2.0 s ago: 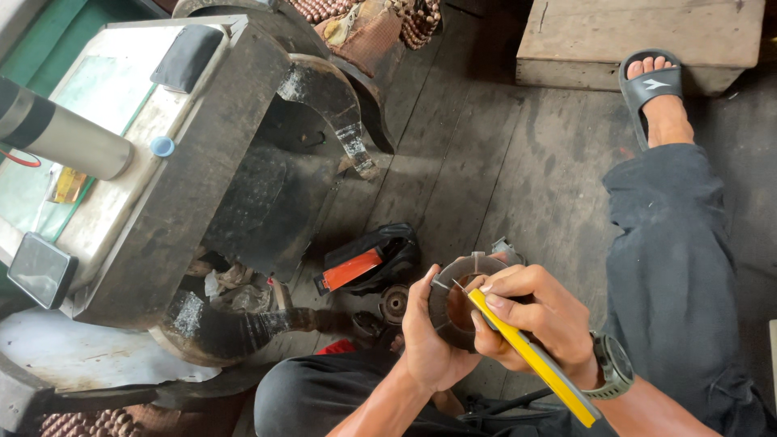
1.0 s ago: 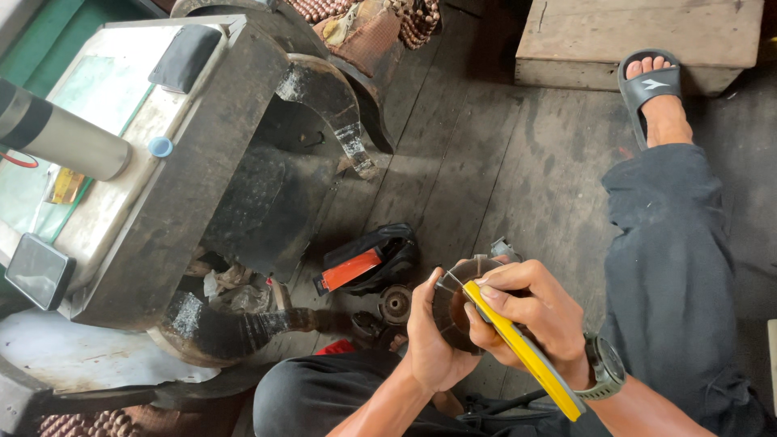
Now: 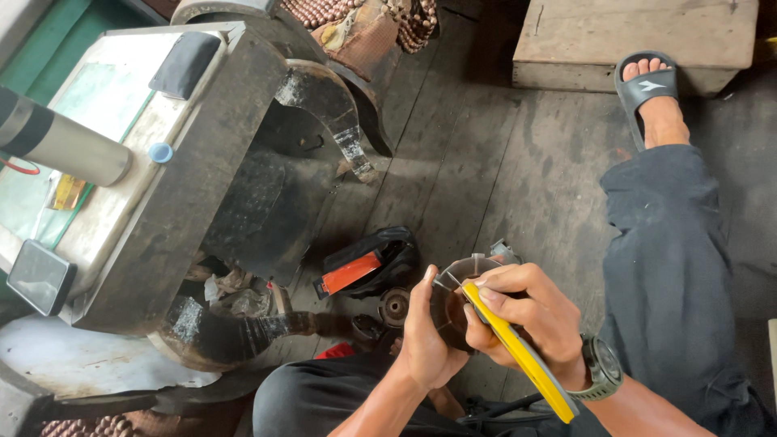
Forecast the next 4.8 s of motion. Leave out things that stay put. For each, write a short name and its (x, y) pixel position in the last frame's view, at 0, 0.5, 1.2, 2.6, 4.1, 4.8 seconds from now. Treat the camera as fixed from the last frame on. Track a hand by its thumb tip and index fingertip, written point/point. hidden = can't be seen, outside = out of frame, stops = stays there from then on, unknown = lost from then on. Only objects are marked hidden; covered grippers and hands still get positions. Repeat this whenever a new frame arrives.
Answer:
yellow utility knife: (517, 348) (533, 359) (528, 358) (534, 359) (521, 354) (534, 368)
right hand: (471, 306)/(482, 299) (475, 315)/(493, 308) (474, 311)/(492, 306) (477, 313)/(496, 307) (472, 302)/(492, 302) (481, 316)/(505, 319)

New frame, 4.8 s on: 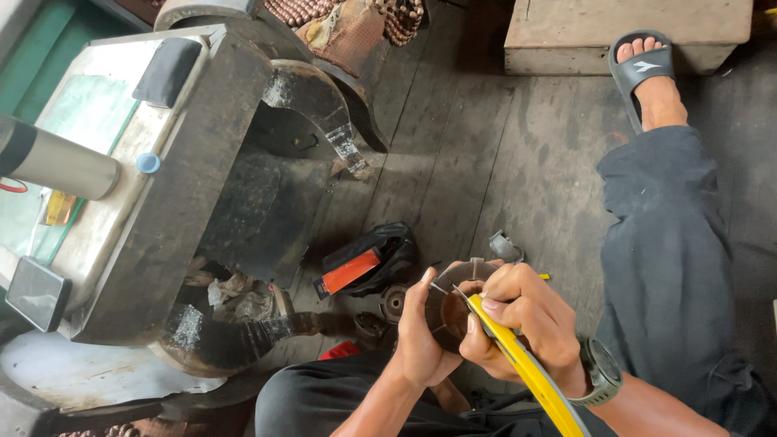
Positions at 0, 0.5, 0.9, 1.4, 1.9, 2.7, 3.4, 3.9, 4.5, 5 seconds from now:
yellow utility knife: (526, 365) (530, 362) (534, 358) (536, 356) (530, 345) (536, 356) (528, 351) (536, 356) (536, 350) (536, 346)
right hand: (472, 315)/(495, 317) (473, 309)/(495, 311) (475, 304)/(496, 308) (475, 302)/(501, 310) (469, 294)/(495, 300) (473, 301)/(498, 307) (468, 299)/(494, 305) (474, 306)/(500, 310) (473, 300)/(497, 307) (473, 299)/(495, 301)

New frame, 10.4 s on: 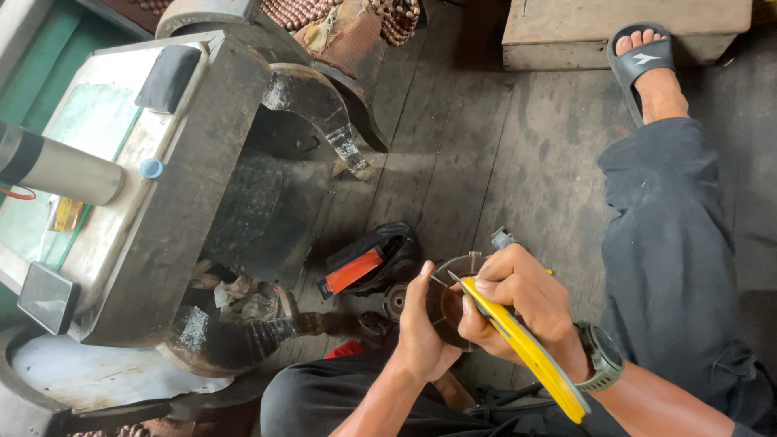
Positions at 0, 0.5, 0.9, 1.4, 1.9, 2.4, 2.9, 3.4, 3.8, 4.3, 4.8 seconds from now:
yellow utility knife: (523, 345) (526, 348) (527, 347) (528, 340) (529, 340) (517, 341) (587, 317) (544, 325) (536, 330) (533, 335) (529, 336)
left hand: (432, 261)/(493, 276) (429, 261)/(500, 269) (431, 262)/(494, 270) (431, 266)/(492, 270) (431, 267)/(484, 283) (425, 267)/(487, 269) (429, 264)/(513, 298) (436, 264)/(508, 278) (437, 266)/(492, 272) (438, 267)/(497, 272) (437, 266)/(482, 282)
right hand: (465, 298)/(485, 295) (463, 299)/(485, 301) (465, 299)/(487, 298) (466, 295)/(486, 297) (464, 294)/(483, 294) (457, 298)/(474, 295) (527, 287)/(542, 274) (478, 294)/(491, 285) (470, 296)/(487, 287) stops

